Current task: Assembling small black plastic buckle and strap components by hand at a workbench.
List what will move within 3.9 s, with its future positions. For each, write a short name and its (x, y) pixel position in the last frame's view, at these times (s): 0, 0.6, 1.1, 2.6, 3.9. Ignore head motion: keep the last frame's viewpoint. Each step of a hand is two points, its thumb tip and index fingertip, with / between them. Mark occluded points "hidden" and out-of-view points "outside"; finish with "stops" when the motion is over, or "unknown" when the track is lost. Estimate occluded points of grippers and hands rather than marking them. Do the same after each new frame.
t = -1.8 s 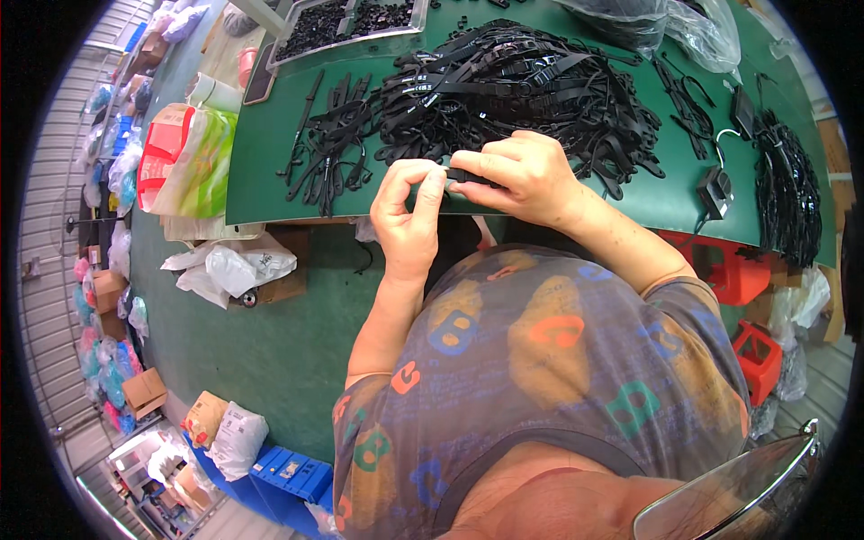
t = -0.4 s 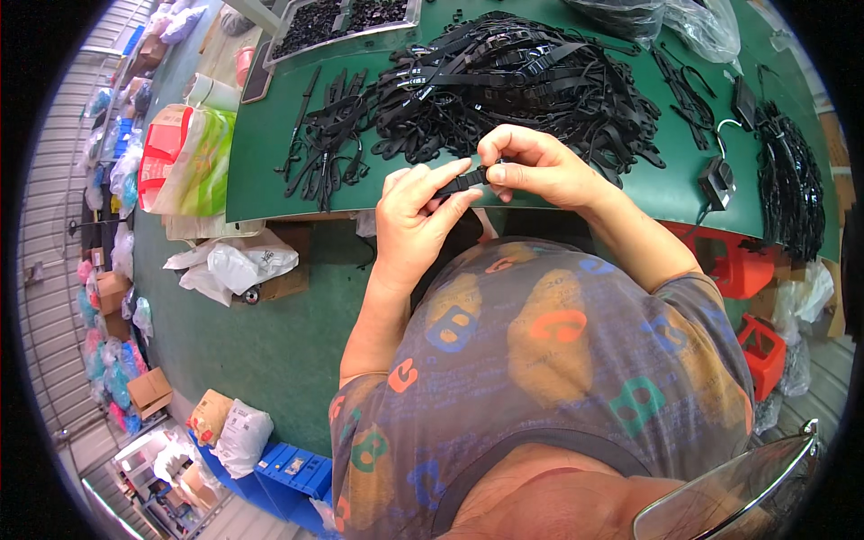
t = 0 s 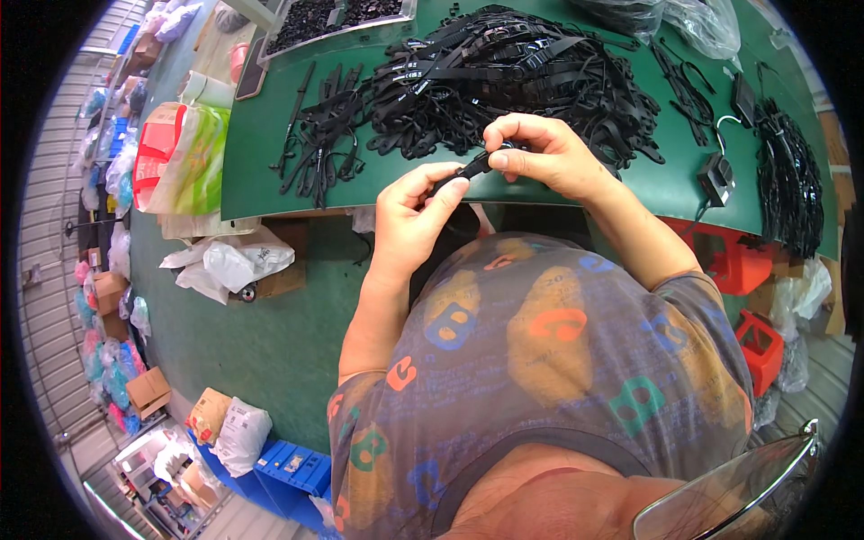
black fabric strap: (450, 180) (446, 194) (507, 218) (486, 216) (462, 209)
small black plastic buckle: (478, 165) (482, 178) (502, 198) (463, 173) (469, 177)
left hand: (464, 186)/(461, 168) (470, 194)/(455, 171) (484, 205)/(489, 187) (446, 172)/(465, 185) (451, 179)/(467, 179)
right hand: (494, 162)/(488, 153) (505, 175)/(494, 169) (645, 73)/(646, 66) (484, 165)/(473, 177) (482, 167)/(481, 167)

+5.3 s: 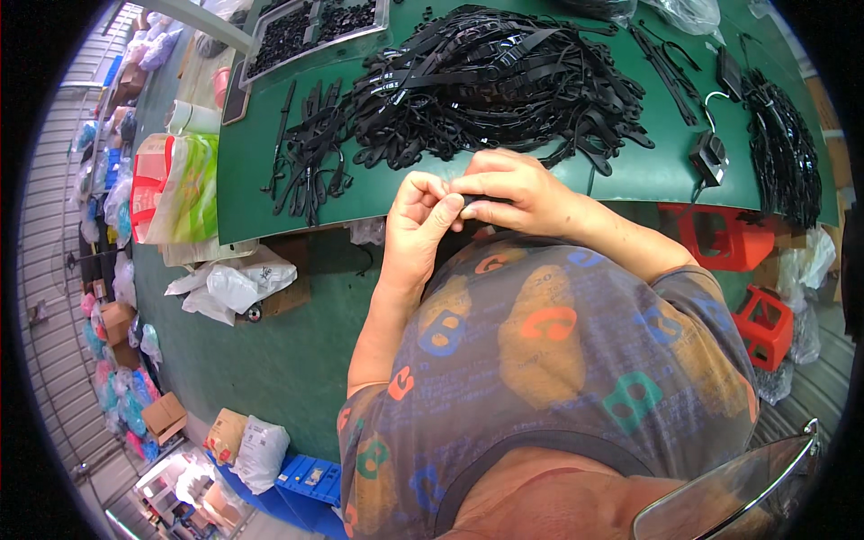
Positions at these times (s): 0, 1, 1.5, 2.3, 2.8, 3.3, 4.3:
black fabric strap: hidden (450, 218) (443, 222) (458, 207) (464, 221) (473, 119) hidden
small black plastic buckle: hidden (474, 210) (464, 209) (476, 196) (471, 198) (544, 66) hidden
black fabric strap: (475, 200) (491, 211) (484, 212) (485, 212) (496, 196) (590, 65) hidden
black fabric strap: (281, 132) (281, 132) (281, 132) (281, 132) (281, 132) (281, 132) (213, 143)
left hand: (455, 197)/(443, 196) (479, 222)/(473, 200) (470, 217)/(464, 189) (459, 209)/(447, 185) (457, 209)/(443, 178) (426, 166)/(423, 153) (196, 136)/(189, 135)
right hand: (470, 207)/(456, 183) (490, 195)/(499, 221) (478, 201)/(488, 213) (485, 181)/(493, 196) (483, 213)/(472, 182) (573, 79)/(562, 50) outside

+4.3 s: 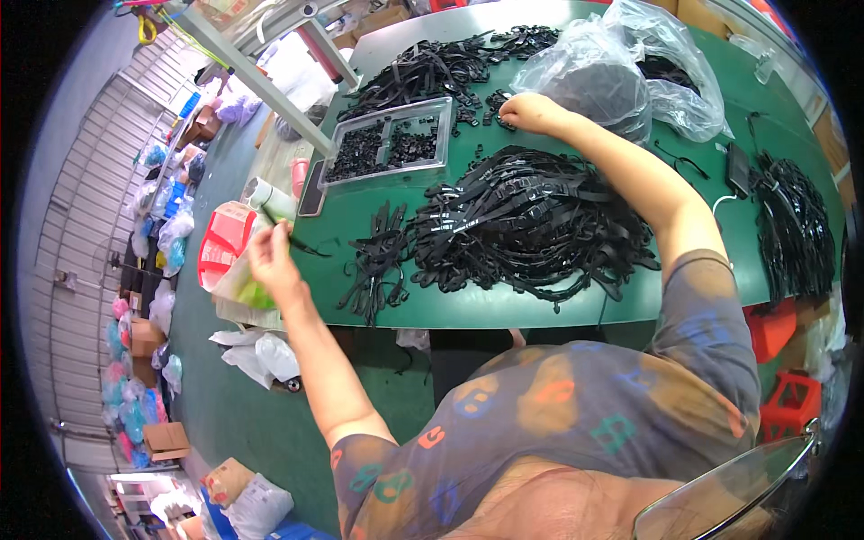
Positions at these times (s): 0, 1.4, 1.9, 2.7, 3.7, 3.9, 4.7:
black fabric strap: (292, 239) (485, 304) (489, 303) (489, 303) (489, 312) (489, 309) hidden
small black plastic buckle: (506, 121) (499, 301) (499, 299) (501, 294) (498, 301) (497, 299) hidden
left hand: (279, 230)/(273, 227) (475, 308)/(475, 299) (479, 308)/(480, 298) (478, 310)/(467, 298) (485, 311)/(471, 299) (488, 309)/(483, 300) (494, 327)/(487, 334)
right hand: (501, 123)/(506, 118) (473, 271)/(485, 292) (473, 269)/(484, 290) (478, 265)/(493, 289) (478, 275)/(487, 292) (482, 277)/(490, 284) (478, 294)/(498, 292)

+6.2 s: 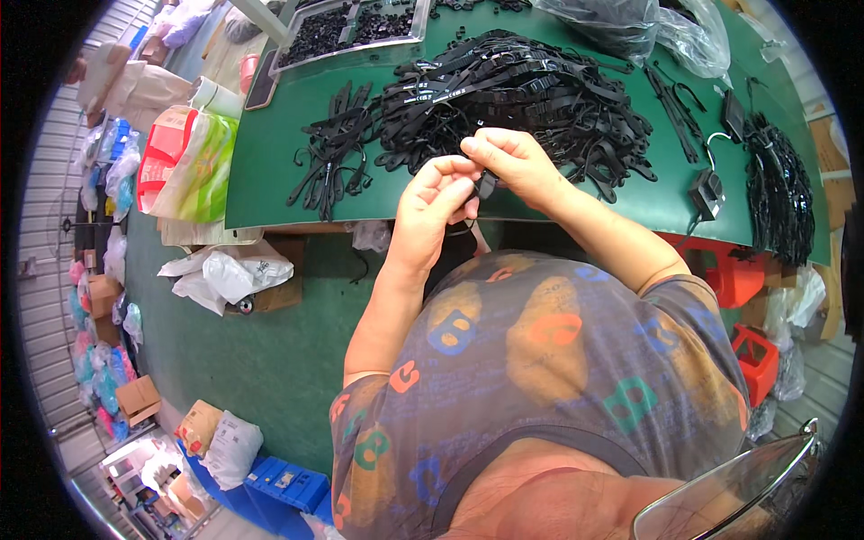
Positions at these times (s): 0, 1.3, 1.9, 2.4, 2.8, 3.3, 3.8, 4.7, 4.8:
black fabric strap: (483, 188) (473, 181) (478, 191) (462, 171) (452, 187) stops
small black plastic buckle: (489, 177) hidden hidden hidden (467, 168) (469, 178) stops
left hand: (464, 182)/(469, 167) (470, 199)/(465, 196) (479, 207)/(472, 221) (462, 184)/(470, 187) (473, 194)/(458, 170) (478, 196)/(468, 178) (473, 191)/(467, 172) (470, 194)/(461, 174) (468, 195)/(461, 175)
right hand: (469, 145)/(477, 169) (473, 156)/(489, 170) (469, 164)/(467, 169) (473, 159)/(466, 151) (484, 171)/(474, 156) (486, 178)/(478, 167) (482, 183)/(479, 178) (489, 180)/(488, 176) (482, 182)/(483, 180)

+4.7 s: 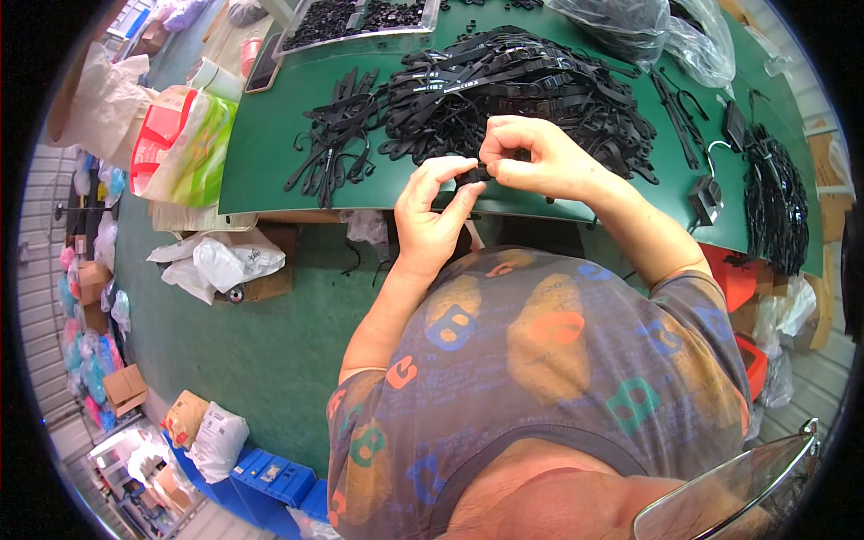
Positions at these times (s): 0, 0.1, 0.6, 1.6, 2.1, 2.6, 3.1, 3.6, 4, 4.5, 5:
black fabric strap: (463, 181) (462, 181) (459, 185) (482, 174) (487, 171) (458, 171) (464, 184) (514, 227) (509, 227) (502, 226) (501, 228)
small black plastic buckle: (481, 173) (477, 173) (475, 181) hidden hidden (480, 166) (490, 169) (519, 212) (492, 209) stops
left hand: (477, 186)/(470, 165) (475, 187)/(469, 167) (477, 192)/(465, 165) (457, 170)/(455, 173) (458, 172)/(456, 167) (473, 184)/(466, 155) (477, 194)/(470, 174) (499, 227)/(500, 215) (479, 223)/(487, 207) (479, 213)/(488, 200) (479, 216)/(487, 201)
right hand: (498, 173)/(497, 169) (492, 175)/(492, 172) (484, 183)/(479, 182) (481, 189)/(480, 164) (485, 184)/(479, 155) (500, 169)/(485, 155) (503, 178)/(494, 162) (545, 190)/(530, 178) (684, 100)/(686, 100) (704, 132)/(703, 129) (705, 132)/(704, 130)

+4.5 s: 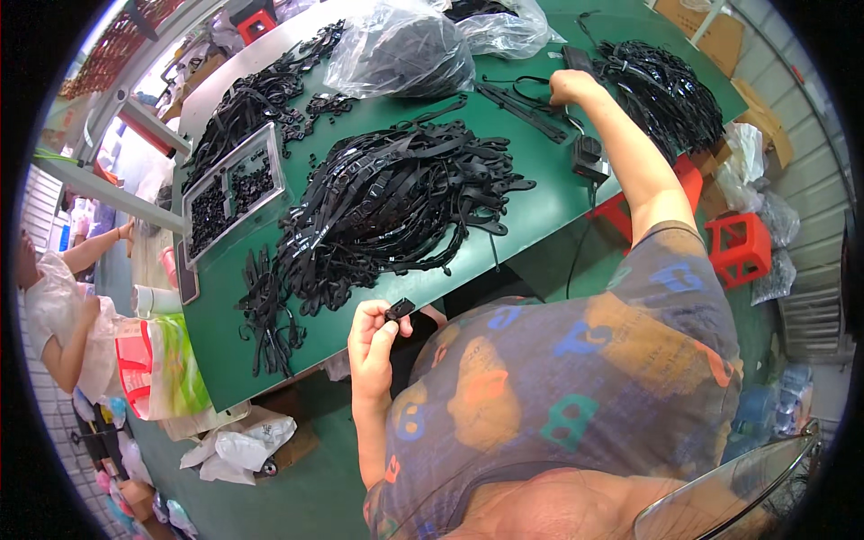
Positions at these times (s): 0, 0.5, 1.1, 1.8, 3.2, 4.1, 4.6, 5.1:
black fabric strap: (416, 324) (417, 325) (403, 324) (396, 337) (391, 334) stops
small black plastic buckle: (400, 309) (400, 311) (403, 296) (368, 307) (379, 302) (378, 316) (383, 321) (389, 321)
black fabric strap: (527, 80) (528, 79) (470, 224) (391, 307) (382, 295) (388, 300) (400, 304) (401, 308)
left hand: (392, 326)/(393, 311) (394, 327)/(393, 313) (395, 314)/(398, 294) (355, 314)/(372, 312) (367, 312)/(379, 303) (364, 321)/(361, 299) (370, 325)/(373, 330) (378, 320)/(366, 320)
right hand: (558, 96)/(556, 93) (557, 96)/(557, 93) (448, 194)/(461, 192) (384, 295)/(376, 297) (375, 281)/(386, 293) (395, 309)/(379, 303) (398, 322)/(378, 309) (394, 321)/(380, 304)

